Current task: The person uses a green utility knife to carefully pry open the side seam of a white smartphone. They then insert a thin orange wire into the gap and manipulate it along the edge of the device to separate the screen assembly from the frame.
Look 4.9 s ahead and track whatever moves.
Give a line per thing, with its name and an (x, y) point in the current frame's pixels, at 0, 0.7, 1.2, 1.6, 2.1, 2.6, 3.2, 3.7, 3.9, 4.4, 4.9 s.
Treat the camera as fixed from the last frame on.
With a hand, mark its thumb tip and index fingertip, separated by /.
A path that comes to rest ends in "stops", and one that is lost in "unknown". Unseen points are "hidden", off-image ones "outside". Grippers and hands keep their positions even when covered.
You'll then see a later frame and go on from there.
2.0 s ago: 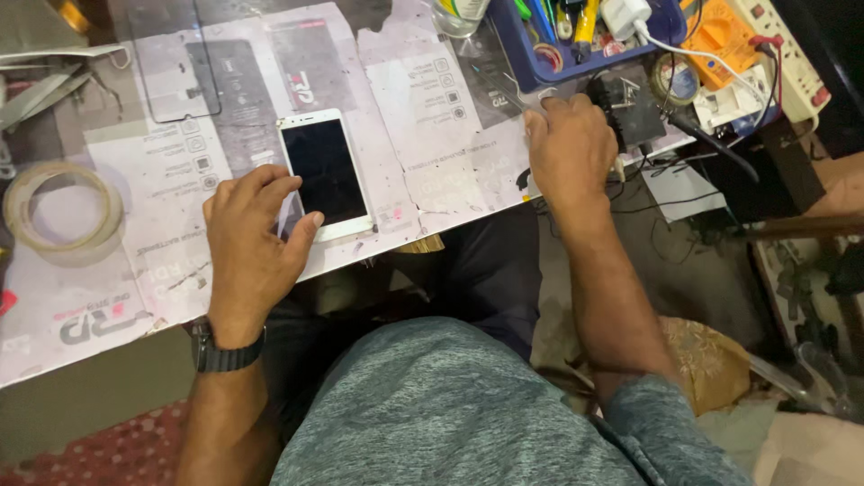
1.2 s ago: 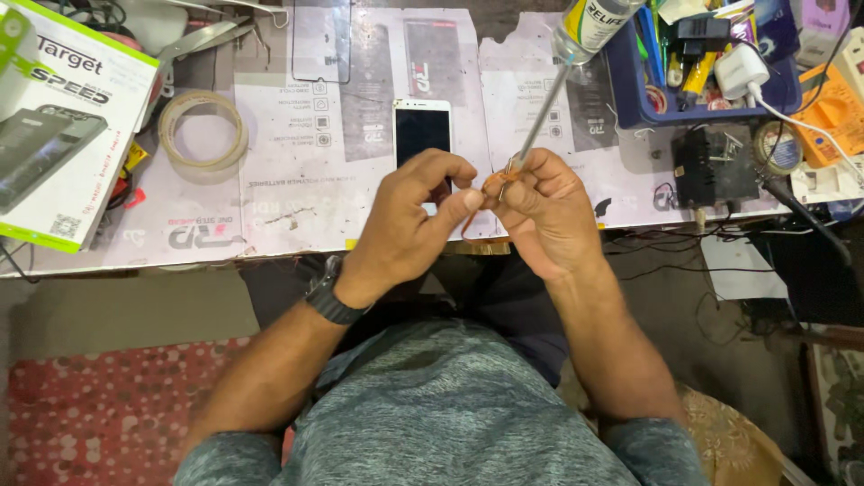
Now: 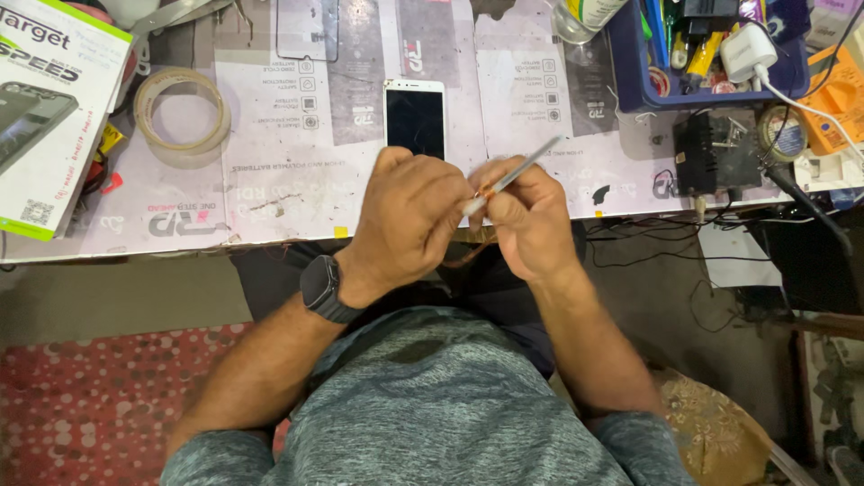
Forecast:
white smartphone: (414, 124) (418, 140) (439, 143) (438, 126) (441, 141) (444, 157) (444, 165) stops
clear pen tool with orange string: (513, 174) (559, 178) (526, 125) (551, 115) (553, 103) (540, 129) (528, 153) (517, 163) (517, 165) (537, 170) (554, 119)
left hand: (472, 200)/(469, 194) (431, 154)/(401, 135) (451, 157)/(397, 116) (438, 126)/(445, 92) (454, 139)/(444, 70) (480, 178)/(431, 75) (472, 196)/(440, 76) (479, 201)/(441, 80) (476, 200)/(440, 82) (473, 201)/(436, 82) (471, 193)/(434, 79)
right hand: (501, 201)/(484, 180) (509, 173)/(524, 168) (495, 128)/(494, 116) (547, 125)/(535, 116) (530, 110)/(529, 95) (502, 133)/(515, 119) (489, 147)/(505, 133) (479, 145)/(498, 135) (481, 149)/(500, 138) (498, 163)/(516, 151) (519, 146)/(532, 96)

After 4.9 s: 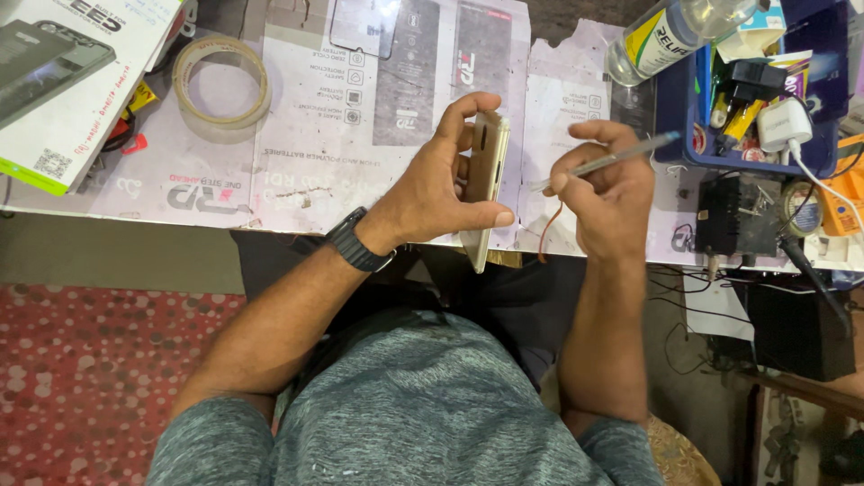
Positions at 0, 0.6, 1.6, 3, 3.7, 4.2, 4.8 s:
white smartphone: (486, 189) (443, 159) (447, 153) (457, 156) (446, 156) (458, 171) (463, 176)
clear pen tool with orange string: (607, 161) (587, 152) stops
green utility knife: hidden (745, 65) (671, 47) (580, 200) (532, 195) (557, 190) (641, 236)
left hand: (506, 218)/(489, 95) (448, 131)/(453, 76) (450, 112)/(473, 105) (454, 119)/(474, 108) (431, 113)/(468, 115) (464, 157)/(463, 75) (501, 196)/(470, 96)
right hand: (559, 178)/(581, 130) (497, 184)/(515, 159) (675, 63)/(689, 55) (582, 183)/(618, 134) (532, 203)/(520, 162) (573, 195)/(538, 210) (615, 241)/(615, 199)

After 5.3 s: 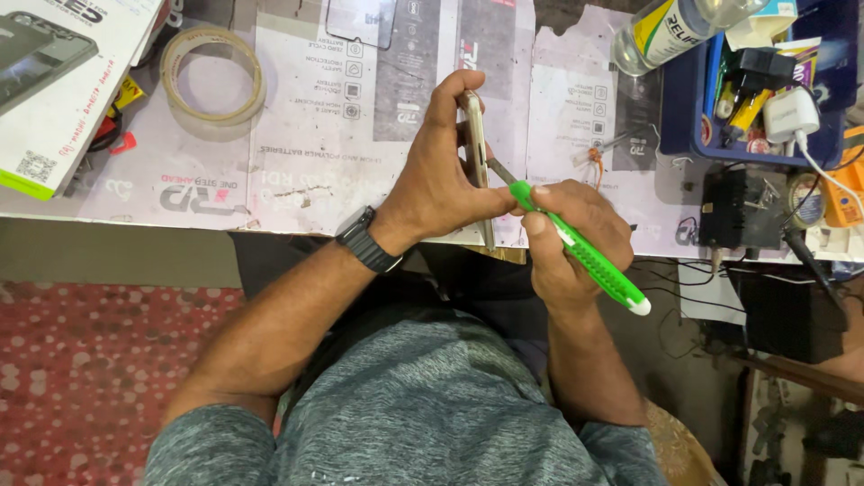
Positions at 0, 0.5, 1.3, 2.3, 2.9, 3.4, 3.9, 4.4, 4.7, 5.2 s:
white smartphone: (477, 162) (476, 167) (484, 168) (485, 167) (487, 167) (488, 169) (474, 154) (456, 133) (449, 140) (456, 150)
clear pen tool with orange string: (606, 147) (606, 147) (606, 147) (606, 147) (606, 147) (606, 147) (606, 147) (606, 147) (606, 147) (621, 158)
green utility knife: (574, 239) (570, 239) (551, 267) (545, 265) (601, 224) (584, 249) (583, 147) (522, 76) stops
left hand: (524, 205)/(478, 76) (517, 200)/(472, 79) (520, 206)/(475, 75) (521, 208)/(475, 76) (530, 210)/(478, 72) (533, 211)/(483, 74) (506, 165)/(462, 64) (481, 130)/(449, 54) (472, 136)/(444, 65) (486, 161)/(453, 59)
right hand: (532, 209)/(541, 191) (528, 209)/(535, 192) (516, 217)/(519, 201) (513, 213)/(519, 202) (553, 195)/(557, 183) (546, 210)/(553, 196) (552, 122)/(567, 87) (568, 313)/(568, 305) (631, 232)/(638, 219) (611, 161)/(612, 156)

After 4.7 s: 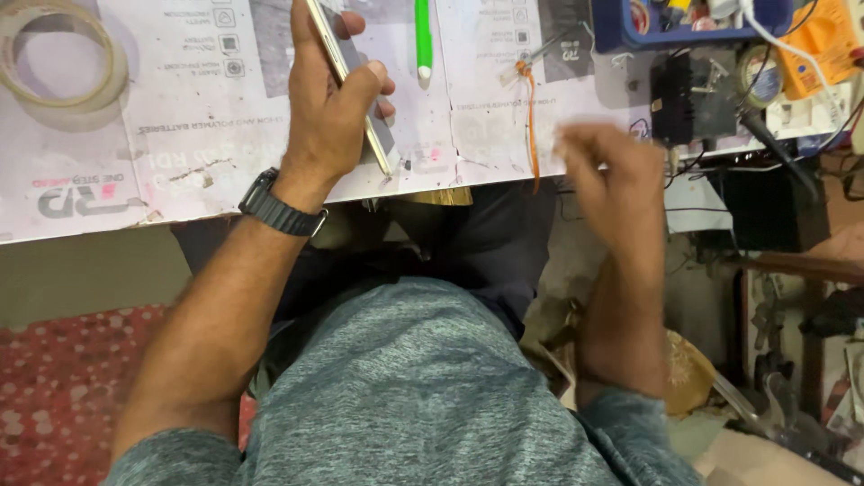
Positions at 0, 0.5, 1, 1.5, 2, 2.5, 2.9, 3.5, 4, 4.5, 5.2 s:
white smartphone: (350, 84) (357, 93) (366, 86) (378, 67) (385, 76) (386, 78) (390, 79) (392, 79) (395, 75) stops
clear pen tool with orange string: (536, 55) (535, 69) (536, 156) (536, 106) (518, 87) (519, 94) (523, 76) (490, 84) (484, 81) (457, 96) (455, 76)
left hand: (371, 74)/outside (391, 99)/outside (400, 88)/outside (423, 96)/outside (426, 101)/outside (426, 103)/outside (431, 111)/outside (433, 110)/outside (433, 108)/outside (435, 107)/outside (442, 104)/outside
right hand: (558, 149)/(563, 134) (528, 79)/(528, 73) (524, 115)/(505, 92) (480, 85)/(489, 57) (455, 84)/(470, 56) (457, 88)/(466, 67) (431, 75)/(444, 52) (409, 59)/(427, 52) (409, 55)/(421, 51) (401, 58)/(412, 57) (391, 50)/(407, 49)

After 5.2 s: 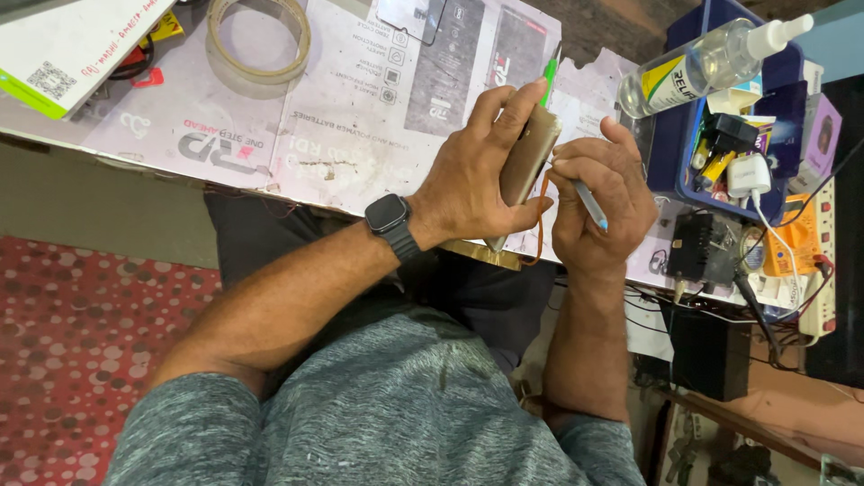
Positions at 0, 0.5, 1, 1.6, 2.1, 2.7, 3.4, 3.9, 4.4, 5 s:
white smartphone: (528, 167) (529, 167) (530, 164) (530, 166) (529, 165) (530, 163) (504, 162) (561, 173) (589, 237) (589, 237)
clear pen tool with orange string: (586, 198) (587, 198) (599, 200) (595, 199) (589, 202) (598, 193) (667, 235) (712, 262) stops
left hand: (547, 206)/(536, 79) (544, 202)/(536, 76) (548, 200)/(537, 73) (550, 200)/(540, 74) (545, 201)/(538, 77) (546, 198)/(538, 75) (489, 136)/(485, 73) (507, 125)/(485, 130) (267, 312)/(262, 289) (346, 288)/(349, 261)
right hand: (550, 160)/(566, 166) (555, 157)/(566, 164) (560, 160)/(574, 164) (557, 160)/(574, 164) (553, 159)/(570, 167) (557, 158)/(571, 162) (584, 230)/(603, 207) (432, 281)/(427, 260) (292, 237)/(297, 186) (401, 290)/(397, 281)

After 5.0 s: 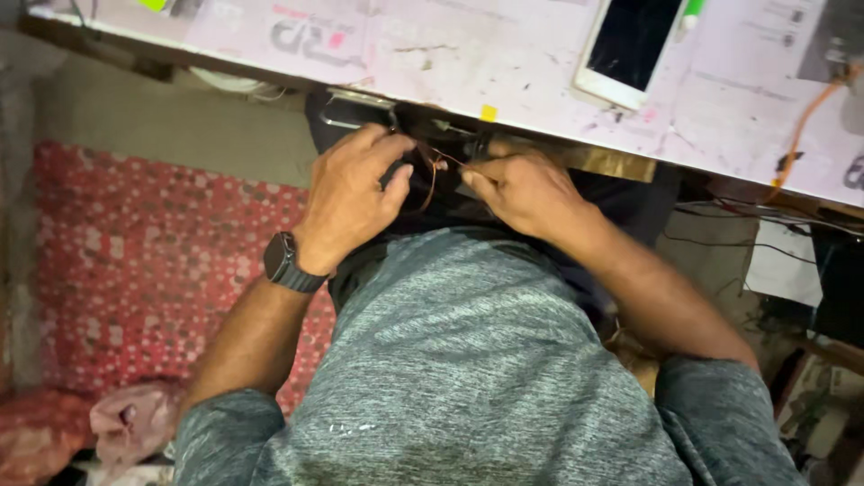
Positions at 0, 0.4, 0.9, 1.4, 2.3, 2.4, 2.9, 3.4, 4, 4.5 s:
thin red wire: (440, 159) (539, 146) (473, 158) (417, 125) hidden hidden hidden hidden hidden hidden
thin orange wire with metal pin: hidden hidden hidden hidden (621, 23) (622, 32) (686, 37) (662, 24) (629, 82) (618, 74)
left hand: (408, 170)/(409, 141) (510, 163)/(526, 134) (402, 155)/(353, 101) (377, 191)/(386, 181) outside outside (656, 88)/(669, 49) (633, 80)/(654, 63) (650, 74)/(673, 66) (653, 46)/(666, 26)
right hand: (465, 183)/(463, 182) (579, 163)/(570, 197) (570, 240)/(560, 250) (606, 192)/(619, 170) (640, 125)/(634, 83) (650, 117)/(645, 84) (691, 62)/(707, 9) (671, 53)/(684, 3) (634, 83)/(656, 27) (662, 94)/(662, 67)

